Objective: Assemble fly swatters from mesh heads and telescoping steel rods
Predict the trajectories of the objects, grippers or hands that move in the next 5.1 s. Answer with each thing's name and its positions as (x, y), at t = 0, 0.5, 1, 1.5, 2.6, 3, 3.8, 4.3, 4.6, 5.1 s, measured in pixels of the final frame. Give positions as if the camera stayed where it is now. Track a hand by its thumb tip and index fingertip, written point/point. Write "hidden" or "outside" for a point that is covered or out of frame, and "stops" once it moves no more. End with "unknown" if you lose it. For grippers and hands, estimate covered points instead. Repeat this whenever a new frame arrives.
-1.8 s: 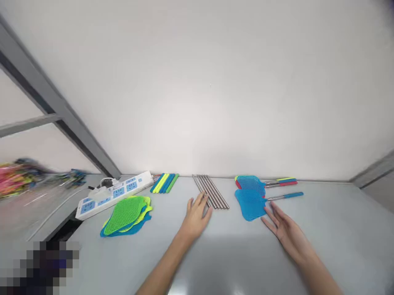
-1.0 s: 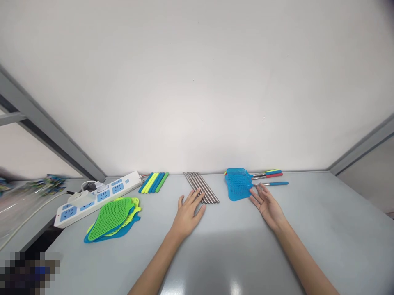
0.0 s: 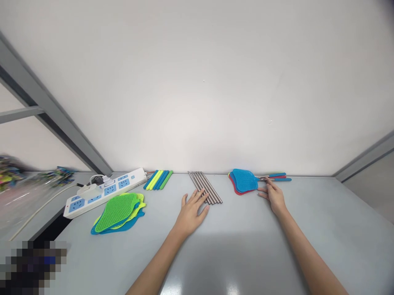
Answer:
blue fly swatter: (250, 179) (250, 181) (250, 181) (260, 196) (263, 200) stops
green mesh swatter head: (117, 211) (117, 211) (117, 211) (123, 210) (162, 205) (153, 207) (150, 203) (153, 204) (154, 203) (160, 205)
telescoping steel rod: (212, 188) (212, 188) (212, 188) (212, 188) (212, 188) (212, 188) (216, 185) (218, 186) (219, 186) (222, 183)
left hand: (207, 207)/(210, 194) (192, 210)/(193, 196) (145, 208)/(141, 199) (141, 209)/(144, 201) (167, 219)/(179, 209) (159, 218)/(171, 208) (156, 219)/(169, 205) (159, 219)/(170, 206) (158, 220)/(168, 206) (165, 219)/(171, 207)
right hand: (266, 185)/(265, 177) (268, 185)/(268, 176) (269, 184)/(268, 178) (278, 187)/(275, 183) (241, 186)/(236, 183) (218, 198)/(217, 192) (226, 193)/(225, 190) (230, 193)/(230, 194) (228, 196)/(230, 194) (234, 189)/(234, 196)

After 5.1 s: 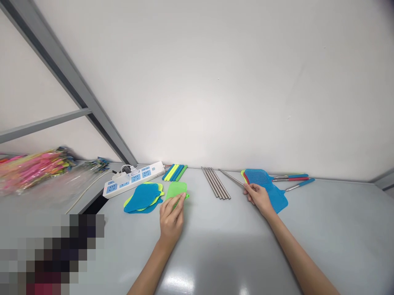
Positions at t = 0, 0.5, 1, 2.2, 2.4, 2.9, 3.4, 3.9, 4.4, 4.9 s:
green mesh swatter head: (175, 193) (179, 196) (186, 200) (196, 206) hidden hidden hidden hidden hidden (198, 222)
telescoping steel rod: (234, 179) (234, 178) (241, 185) (238, 201) (236, 202) (235, 203) (235, 204) (235, 205) (236, 205) (239, 214)
left hand: (179, 206)/(185, 196) (186, 210)/(190, 198) (193, 214)/(199, 201) (207, 216)/(199, 195) unknown
right hand: (246, 185)/(246, 193) (251, 183)/(249, 189) (259, 198)/(257, 199) (261, 200)/(256, 200) (260, 200)/(255, 200) (261, 200)/(257, 200) (261, 200)/(257, 200) (261, 200)/(257, 200) (262, 200)/(258, 200) (258, 202)/(248, 204)

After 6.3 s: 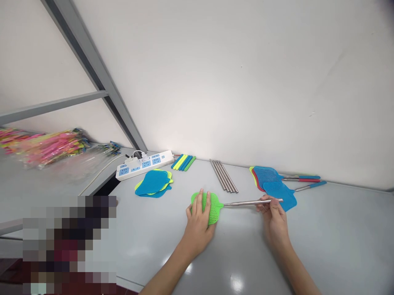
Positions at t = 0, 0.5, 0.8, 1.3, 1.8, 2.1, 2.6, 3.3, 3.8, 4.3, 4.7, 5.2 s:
green mesh swatter head: (206, 207) (208, 207) (209, 208) (219, 212) (219, 208) (217, 216) (210, 216) (209, 219) (210, 220) (210, 219) (208, 216) (204, 215)
telescoping steel rod: (253, 202) (254, 203) (255, 202) (270, 209) (272, 208) (269, 210) (263, 214) (261, 216) (262, 216) (263, 216) (260, 214) (254, 210)
left hand: (212, 217)/(212, 194) (214, 216)/(211, 195) (217, 219)/(212, 196) (227, 231)/(220, 199) (208, 202)/(209, 192) (213, 207)/(220, 206) (207, 203)/(213, 207) (208, 206)/(212, 206) (209, 207)/(216, 208) (209, 206)/(212, 206) (208, 204)/(213, 206) (207, 202)/(210, 204)
right hand: (275, 199)/(263, 199) (275, 200)/(265, 199) (275, 198)/(264, 198) (252, 204)/(242, 206) (253, 205)/(249, 206) (252, 208)/(251, 213) (256, 203)/(244, 209) (249, 208)/(248, 215) (250, 207)/(250, 215) (251, 207)/(248, 215) (263, 201)/(249, 210) (269, 199)/(260, 206)

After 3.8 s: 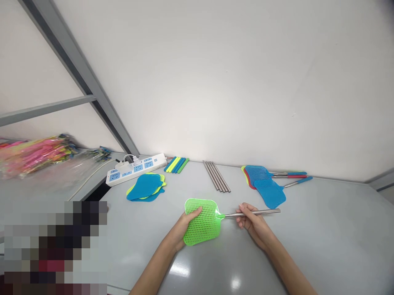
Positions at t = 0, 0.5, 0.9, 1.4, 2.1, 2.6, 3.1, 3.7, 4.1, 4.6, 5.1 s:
green mesh swatter head: (203, 220) (202, 220) (200, 217) (197, 216) (198, 216) (198, 218) (197, 217) (194, 195) (192, 202) stops
telescoping steel rod: (252, 213) (253, 213) (250, 211) (245, 209) (244, 209) (243, 211) (243, 212) (239, 208) (235, 218) (240, 217) (238, 218)
left hand: (202, 208)/(209, 208) (201, 207)/(205, 207) (200, 205)/(206, 207) (199, 203)/(202, 205) (201, 205)/(203, 206) (200, 206)/(202, 208) (199, 207)/(201, 206) (179, 206)/(199, 205) (203, 203)/(209, 209) (212, 199)/(213, 212) (210, 199)/(211, 210)
right hand: (241, 206)/(241, 214) (242, 205)/(240, 213) (253, 199)/(240, 208) (259, 196)/(250, 204) (253, 198)/(246, 207) (251, 199)/(244, 209) (252, 200)/(245, 210) (248, 204)/(240, 206) (246, 215)/(240, 217) (246, 215)/(242, 216) (242, 213)/(241, 216)

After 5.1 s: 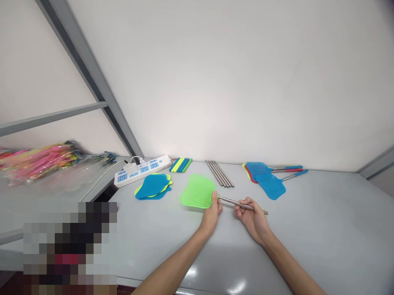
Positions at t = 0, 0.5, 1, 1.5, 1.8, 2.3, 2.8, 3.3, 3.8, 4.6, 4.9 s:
green mesh swatter head: (198, 192) (179, 194) (176, 189) (153, 207) (153, 208) (153, 208) (151, 208) (152, 207) (158, 201) (162, 197) (164, 196)
telescoping steel rod: (243, 205) (224, 199) (218, 189) (204, 191) (205, 193) (203, 192) (201, 190) (203, 191) (205, 189) stops
green handle grip: (187, 166) (187, 166) (187, 166) (187, 166) (188, 164) (201, 166) (209, 173) (213, 173) (232, 187) (238, 191) (238, 192)
left hand: (216, 190)/(217, 201) (210, 190)/(216, 203) (218, 186)/(219, 198) (201, 186)/(206, 201) (203, 188)/(206, 202) (200, 186)/(205, 201) (198, 186)/(203, 200) (201, 185)/(205, 200) stops
right hand: (247, 201)/(246, 203) (229, 195)/(224, 198) (227, 195)/(226, 192) (193, 173)/(190, 170) (188, 170)/(186, 169) (197, 170)/(193, 169) (209, 181)/(201, 179) (220, 177)/(213, 176) (240, 192)/(235, 181) (247, 194)/(243, 190) (247, 195)/(243, 191)

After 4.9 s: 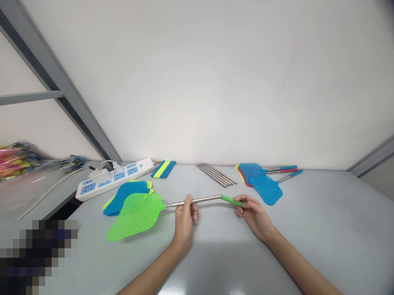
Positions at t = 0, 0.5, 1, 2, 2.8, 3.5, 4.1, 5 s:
green mesh swatter head: (137, 214) (138, 214) (138, 212) (145, 207) (148, 203) (142, 223) (138, 248) (160, 201)
telescoping steel rod: (195, 201) (197, 201) (197, 202) (203, 206) (205, 207) (205, 217) (206, 231) (211, 209)
green handle grip: (233, 201) (234, 201) (234, 202) (230, 206) (229, 210) (230, 218) (231, 228) (232, 215)
left hand: (191, 197)/(196, 212) (195, 197)/(199, 213) (196, 197)/(198, 213) (205, 200)/(205, 216) (209, 202)/(207, 218) (211, 210)/(214, 235) (218, 224)/(207, 255) (186, 194)/(192, 210)
right hand: (243, 205)/(238, 201) (245, 203)/(241, 199) (245, 202)/(241, 198) (242, 205)/(236, 201) (233, 215)/(226, 206) (232, 217)/(223, 218) (232, 224)/(235, 238) (236, 212)/(239, 226)

